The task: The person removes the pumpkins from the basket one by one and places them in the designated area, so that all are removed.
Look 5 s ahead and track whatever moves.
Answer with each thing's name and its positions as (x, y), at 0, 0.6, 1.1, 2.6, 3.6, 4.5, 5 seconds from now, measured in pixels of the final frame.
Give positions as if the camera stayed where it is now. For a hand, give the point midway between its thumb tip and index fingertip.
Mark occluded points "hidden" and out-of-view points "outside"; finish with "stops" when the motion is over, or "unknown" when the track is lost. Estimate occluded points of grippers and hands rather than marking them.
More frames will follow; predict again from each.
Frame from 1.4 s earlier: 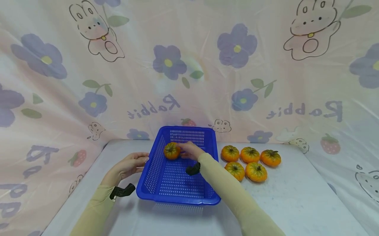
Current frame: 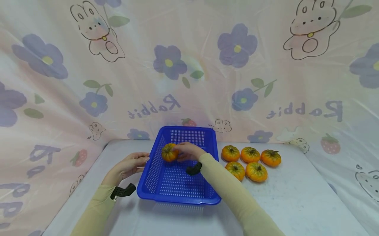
small orange pumpkin: (170, 153) (172, 145) (178, 145) (219, 156) (269, 162) (283, 173) (280, 173)
right hand: (174, 150) (177, 142) (184, 141) (225, 150) (278, 159) (297, 171) (294, 170)

